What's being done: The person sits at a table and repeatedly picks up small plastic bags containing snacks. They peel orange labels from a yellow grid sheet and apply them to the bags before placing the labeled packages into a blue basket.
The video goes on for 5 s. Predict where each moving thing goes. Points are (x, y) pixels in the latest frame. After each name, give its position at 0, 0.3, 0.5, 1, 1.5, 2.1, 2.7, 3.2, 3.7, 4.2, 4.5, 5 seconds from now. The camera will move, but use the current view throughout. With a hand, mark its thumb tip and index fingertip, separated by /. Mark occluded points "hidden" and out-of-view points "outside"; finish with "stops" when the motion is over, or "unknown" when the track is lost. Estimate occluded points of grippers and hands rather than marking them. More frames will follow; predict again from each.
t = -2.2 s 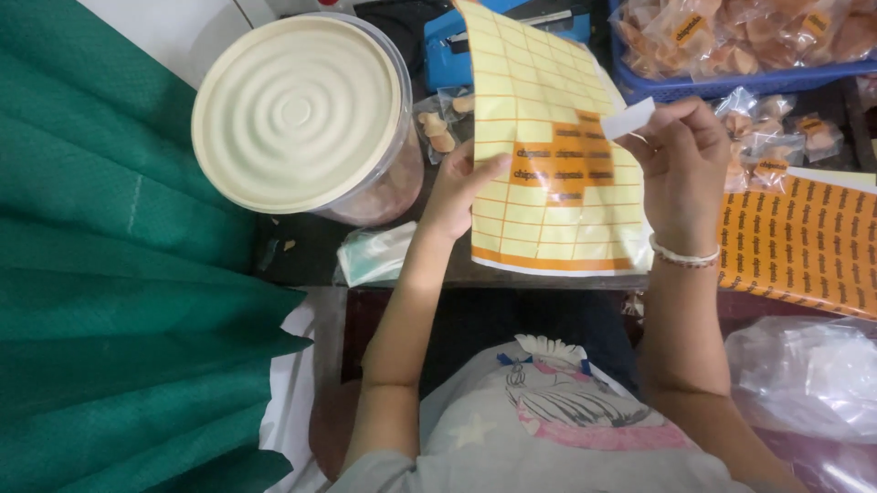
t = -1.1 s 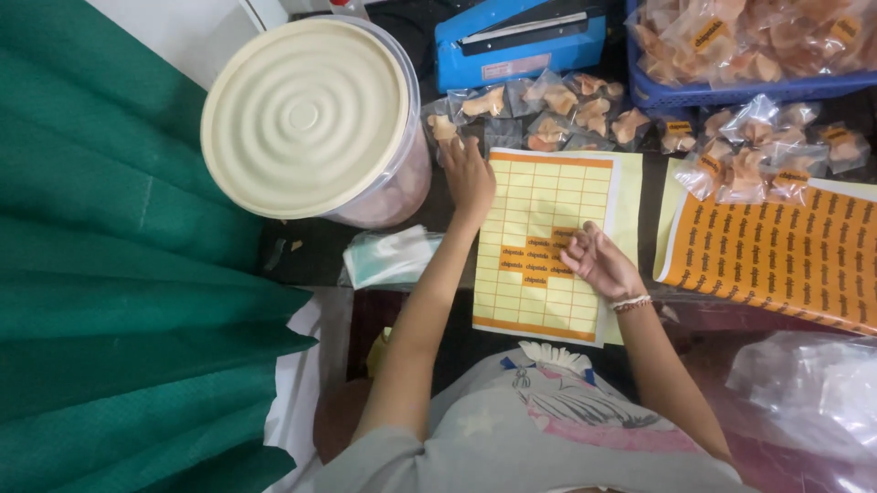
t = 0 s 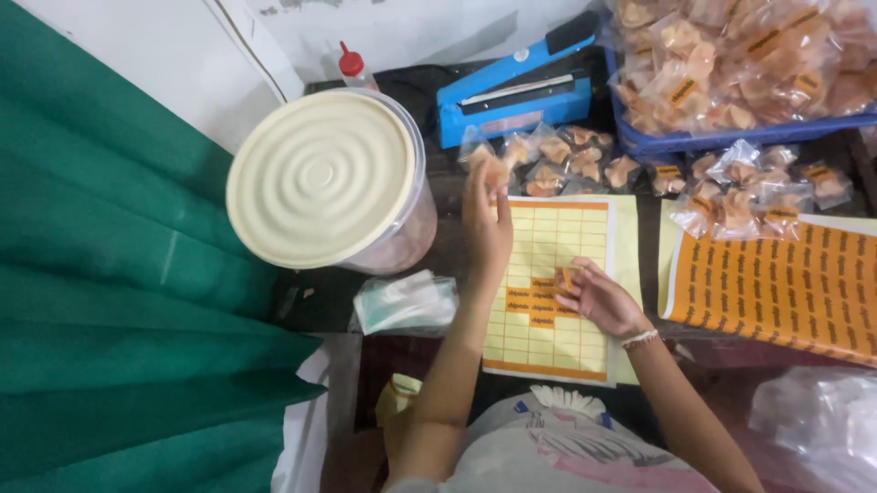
orange sticker label: (565, 277) (571, 196) (592, 141) (620, 164) (629, 172) (637, 175) (643, 169) (629, 208) (568, 226) stops
small clear snack bag: (486, 167) (521, 187) (543, 201) (584, 232) (581, 255) (577, 255) (577, 249) (567, 238) (562, 243) (557, 245) stops
left hand: (502, 186)/(486, 156) (519, 207)/(495, 171) (516, 222)/(513, 197) (560, 226)/(556, 185) (552, 234)/(572, 224) (566, 233)/(566, 209) (565, 224)/(582, 212) (555, 216)/(569, 203) (556, 215)/(570, 202) (553, 218)/(567, 204) (550, 221)/(568, 207) (551, 225)/(568, 210)
right hand: (585, 270)/(573, 259) (594, 192)/(562, 188) (589, 160)/(580, 146) (597, 205)/(603, 197) (606, 217)/(607, 205) (602, 215)/(610, 211) (605, 205)/(614, 203) (631, 204)/(638, 189) (575, 219)/(582, 181) (568, 214)/(584, 203) (556, 219)/(578, 199) (556, 222)/(578, 197)

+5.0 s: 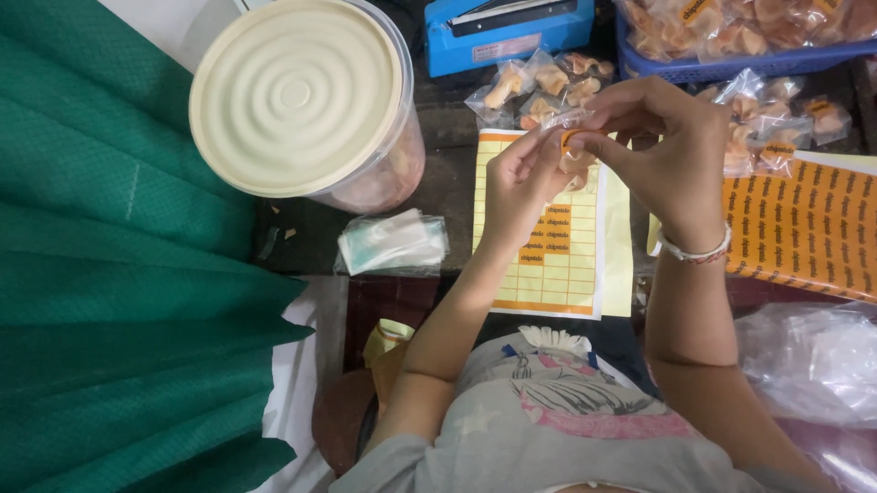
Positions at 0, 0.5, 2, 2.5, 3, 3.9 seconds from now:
left hand: (560, 141)/(577, 127) (573, 152)/(584, 139) (538, 138)/(555, 131) (546, 135)/(564, 128) (547, 131)/(567, 133) (561, 142)/(567, 139)
right hand: (565, 138)/(592, 106) (570, 131)/(594, 111) (553, 124)/(562, 109) (578, 116)/(563, 126) (603, 122)/(573, 130) (574, 128)/(564, 143)

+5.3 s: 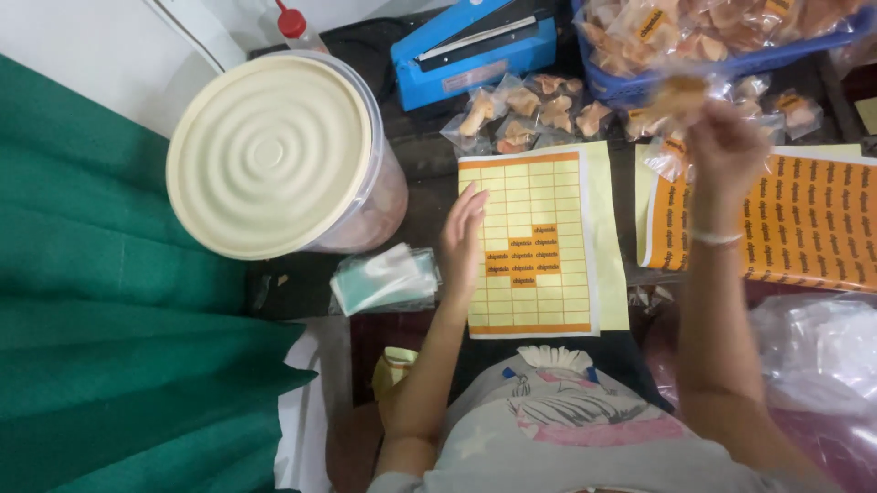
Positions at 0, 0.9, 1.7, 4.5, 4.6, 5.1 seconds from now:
orange sticker label: (682, 86) (717, 94) (730, 98) hidden hidden hidden
small clear snack bag: (681, 97) (719, 102) (729, 103) hidden hidden hidden
small labeled snack bag: (641, 123) (641, 123) (635, 119) outside outside hidden
small labeled snack bag: (670, 155) (670, 155) (670, 155) (670, 155) (670, 155) (652, 159)
left hand: (480, 210)/(478, 186) (433, 245)/(440, 230) (636, 143)/(635, 114) outside outside (662, 185)/(665, 135)
right hand: (686, 114)/(689, 111) (735, 119)/(744, 112) (777, 142)/(776, 134) unknown

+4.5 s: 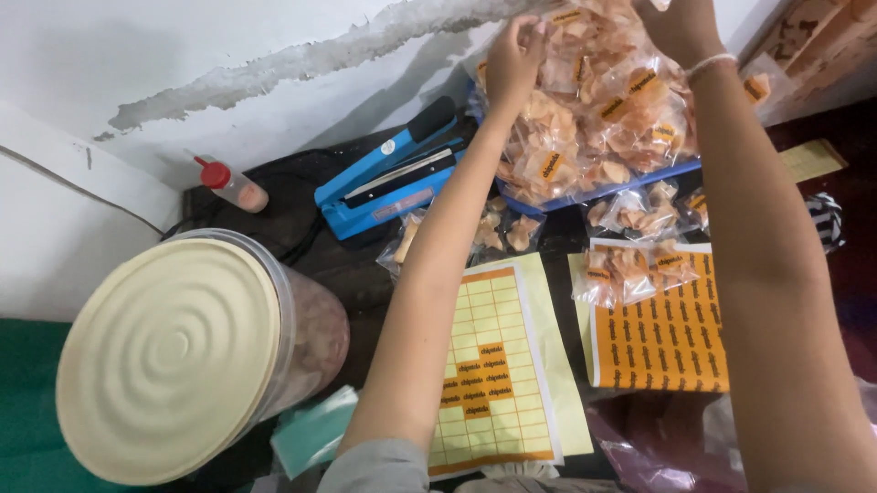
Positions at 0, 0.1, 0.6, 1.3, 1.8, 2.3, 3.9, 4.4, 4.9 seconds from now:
small labeled snack bag: (599, 277) (599, 277) (590, 275) (571, 264) (503, 66) (525, 42) hidden hidden hidden
small labeled snack bag: (619, 214) (619, 214) (619, 214) (606, 221) (603, 233) (613, 235) hidden (596, 247) (596, 247)
large labeled snack bag: (633, 107) (633, 107) (633, 107) (633, 107) (633, 107) (633, 107) (593, 84) (601, 92) (592, 86)
left hand: (540, 31)/(536, 23) (530, 48)/(528, 36) (604, 299)/(596, 252) (582, 297)/(575, 250) (518, 91)/(503, 50) (538, 51)/(522, 27) (552, 62)/(546, 42) (531, 76)/(525, 45) (525, 81)/(530, 60)

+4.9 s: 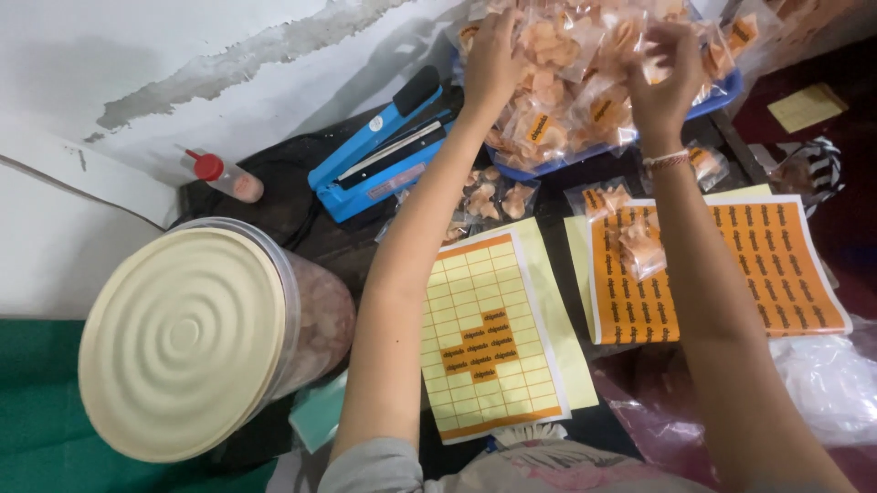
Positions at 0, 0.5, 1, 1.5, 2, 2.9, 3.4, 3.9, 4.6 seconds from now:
small clear snack bag: (659, 152) (659, 152) (658, 157) (652, 161) (649, 156) (727, 38) (634, 74) (697, 55) hidden
large labeled snack bag: (586, 38) (563, 8) hidden hidden hidden hidden hidden hidden hidden
left hand: (517, 38)/(520, 14) (508, 42)/(519, 24) (593, 149)/(644, 135) (635, 123)/(657, 120) unknown
right hand: (628, 53)/(648, 30) outside (657, 165)/(660, 152) (642, 176)/(657, 150) (637, 178)/(650, 155) (718, 52)/(738, 13) (608, 112)/(624, 59) (674, 62)/(708, 22) (674, 72)/(697, 33)

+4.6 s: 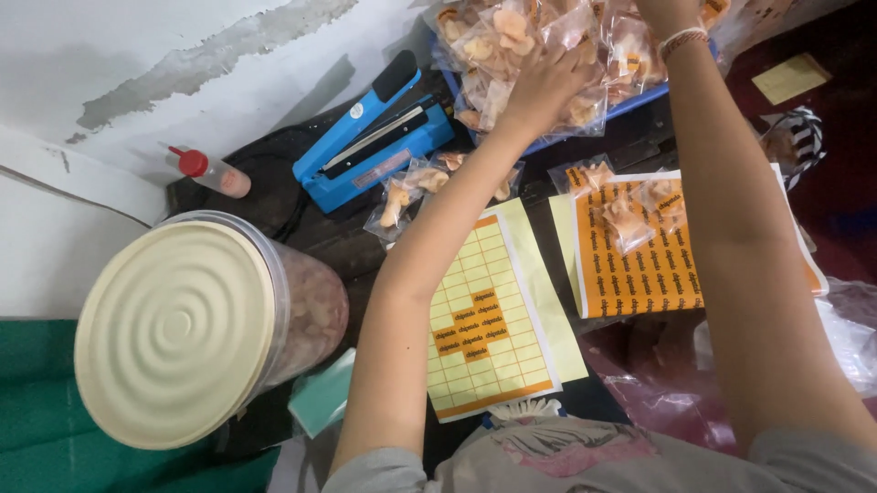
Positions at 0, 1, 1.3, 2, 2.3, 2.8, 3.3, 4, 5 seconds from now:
small labeled snack bag: (584, 178) (584, 178) (584, 178) (585, 175) (585, 181) outside hidden hidden hidden
bunch of labeled snack bags: (643, 214) (643, 214) (643, 214) (640, 212) (639, 208) (646, 195) (666, 197) (669, 193) hidden
left hand: (569, 103)/(593, 74) (560, 62)/(588, 19) (559, 81)/(576, 47) (576, 204)/(585, 165) (582, 202)/(587, 185) outside outside outside outside
right hand: (658, 47)/(679, 5) (596, 82)/(614, 32) (592, 70)/(592, 42) (608, 235)/(617, 186) (615, 238)/(641, 174) (633, 215)/(652, 185) (648, 225)/(671, 190) (647, 223)/(677, 185) outside

